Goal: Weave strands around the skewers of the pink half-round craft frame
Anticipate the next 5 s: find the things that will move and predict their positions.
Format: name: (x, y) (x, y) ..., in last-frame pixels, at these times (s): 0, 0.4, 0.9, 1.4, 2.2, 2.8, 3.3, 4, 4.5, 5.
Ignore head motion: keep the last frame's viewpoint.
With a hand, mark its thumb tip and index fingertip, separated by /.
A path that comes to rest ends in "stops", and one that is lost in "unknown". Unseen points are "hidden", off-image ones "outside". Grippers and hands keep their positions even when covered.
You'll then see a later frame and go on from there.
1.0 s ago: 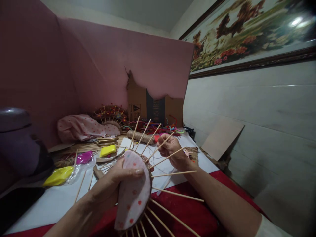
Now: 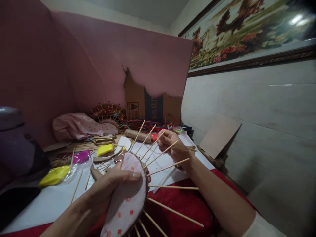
pink half-round craft frame with skewers: (129, 196) (130, 192) (129, 191) (131, 192) (132, 204) (132, 202) (131, 196) (130, 203) (129, 211) (129, 205)
thin jute twine strand: (153, 153) (155, 147) (153, 148) (155, 152) (144, 156) (148, 156) (153, 152) (155, 155) (144, 166) (142, 161)
left hand: (139, 176)/(139, 176) (140, 176)/(141, 170) (138, 180)/(139, 174) (141, 180)/(144, 174) (147, 172)/(149, 174) (147, 177)/(150, 172) (146, 172)/(147, 171) (149, 179)/(151, 176) (150, 189)/(157, 182) (149, 179)/(153, 175)
right hand: (160, 135)/(162, 140) (171, 129)/(172, 130) (167, 130)/(170, 130) (163, 132)/(166, 132) (144, 155)/(144, 155) (149, 145)/(151, 144) (166, 134)/(167, 134) (164, 135)/(167, 133) (140, 162)/(142, 159) (142, 157)/(142, 157)

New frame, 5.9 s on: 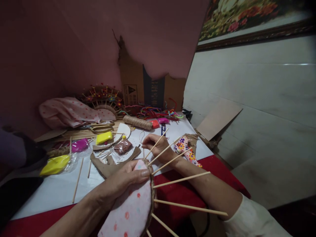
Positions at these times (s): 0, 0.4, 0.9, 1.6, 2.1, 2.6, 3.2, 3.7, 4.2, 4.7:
pink half-round craft frame with skewers: (133, 202) (134, 204) (137, 201) (136, 204) (131, 191) (130, 186) (135, 185) (134, 182) (126, 182) (126, 182)
thin jute twine strand: (143, 153) (144, 153) (145, 151) (148, 153) (145, 149) (146, 148) (152, 141) (152, 138) (154, 173) (154, 174)
left hand: (153, 173)/(152, 174) (152, 174)/(150, 175) (154, 175)/(155, 174) (155, 179)/(161, 176) (147, 161)/(146, 160) (143, 155)/(141, 155) (146, 158)/(146, 156) (143, 155)/(141, 153) (136, 147)/(136, 148) (134, 148)/(135, 147)
right hand: (143, 145)/(144, 147) (143, 144)/(144, 145) (144, 142)/(146, 142) (146, 143)/(150, 140) (148, 149)/(148, 148) (154, 145)/(154, 144) (161, 125)/(161, 129) (161, 128)/(164, 130) (165, 168)/(165, 164) (168, 179)/(167, 176)

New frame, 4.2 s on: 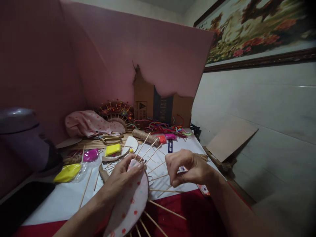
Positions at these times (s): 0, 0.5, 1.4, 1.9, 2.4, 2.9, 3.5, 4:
pink half-round craft frame with skewers: (132, 199) (132, 200) (135, 204) (134, 204) (135, 205) (138, 202) (139, 197) (139, 197)
thin jute twine strand: (161, 194) (162, 195) (164, 162) (156, 166) (153, 175) (149, 168) (148, 164) (149, 157)
left hand: (144, 163)/(144, 163) (143, 164)/(143, 162) (148, 169)/(146, 172) (146, 169)/(145, 168) (144, 170)/(145, 172) (142, 168)/(143, 164) (143, 168)/(132, 157) (143, 167)/(132, 159)
right hand: (173, 190)/(173, 186) (176, 203)/(175, 200) (176, 148)/(180, 151) (164, 164)/(167, 166) (152, 180)/(145, 176) (148, 170)/(150, 168) (149, 172)/(145, 168) (149, 174)/(146, 168)

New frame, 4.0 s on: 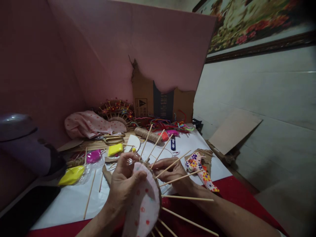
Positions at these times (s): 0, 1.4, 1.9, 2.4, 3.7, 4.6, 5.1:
pink half-round craft frame with skewers: (144, 199) (151, 201) (151, 203) (152, 203) (153, 206) (153, 203) (151, 203)
thin jute twine strand: (152, 157) (151, 164) (150, 162) (152, 164) (153, 168) (155, 170) (156, 172)
left hand: (147, 169)/(135, 160) (151, 172)/(143, 161) (154, 174)/(147, 165) (156, 179)/(149, 168) (153, 183)/(148, 167) (151, 181)/(146, 165) (152, 179)/(146, 167)
right hand: (153, 175)/(150, 169) (154, 170)/(151, 168) (156, 163)/(153, 163) (159, 165)/(156, 164) (158, 170)/(156, 171) (159, 175)/(156, 176) (160, 176)/(158, 178)

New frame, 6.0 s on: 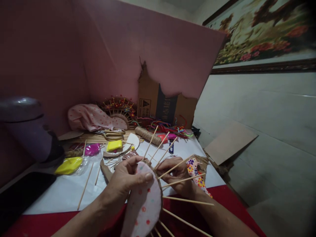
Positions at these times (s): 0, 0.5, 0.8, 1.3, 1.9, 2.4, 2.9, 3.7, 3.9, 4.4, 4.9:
pink half-round craft frame with skewers: (145, 199) (141, 197) (139, 196) (136, 190) (137, 193) (133, 188) (133, 185) (139, 188) (138, 189) (132, 182) (131, 178)
thin jute twine strand: (155, 169) (154, 170) (154, 171) (161, 157) (167, 155) (164, 154) (152, 171) (152, 163) (151, 163) (151, 163) (159, 155)
left hand: (154, 175)/(148, 165) (150, 171)/(146, 163) (149, 170)/(144, 160) (145, 165)/(141, 154) (147, 168)/(143, 157) (143, 163)/(139, 153) (138, 160)/(133, 149) (140, 155)/(142, 154) (139, 155)/(143, 156) (138, 161)/(136, 155) (139, 159)/(135, 155)
right hand: (158, 173)/(156, 176) (158, 172)/(156, 172) (156, 173)/(154, 176) (175, 153)/(176, 154) (184, 146)/(186, 149) (183, 149)/(184, 151) (158, 173)/(163, 175) (154, 166)/(154, 169) (156, 164)/(156, 167) (158, 163)/(162, 167) (176, 150)/(178, 156)

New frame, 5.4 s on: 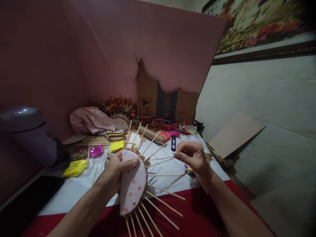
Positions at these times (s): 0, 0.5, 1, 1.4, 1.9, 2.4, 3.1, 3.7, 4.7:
pink half-round craft frame with skewers: (133, 180) (128, 177) (135, 180) (140, 183) (140, 177) (132, 173) (132, 172) (129, 167) (127, 167)
thin jute twine strand: (160, 159) (159, 158) (153, 176) (153, 175) (153, 172) (157, 166) (158, 162) (158, 150) (154, 156)
left hand: (141, 161)/(136, 156) (132, 157)/(132, 152) (135, 160)/(134, 154) (139, 161)/(140, 152) (140, 162)/(140, 159) (131, 153)/(134, 153) (131, 153)/(134, 152) (127, 151)/(127, 149) (124, 150)/(124, 147)
right hand: (174, 154)/(179, 159) (172, 156)/(174, 160) (157, 184)/(163, 184) (155, 183)/(164, 183) (154, 176)/(162, 178) (165, 168)/(168, 170) (174, 167)/(172, 166) (174, 153)/(176, 156) (166, 160)/(168, 163)

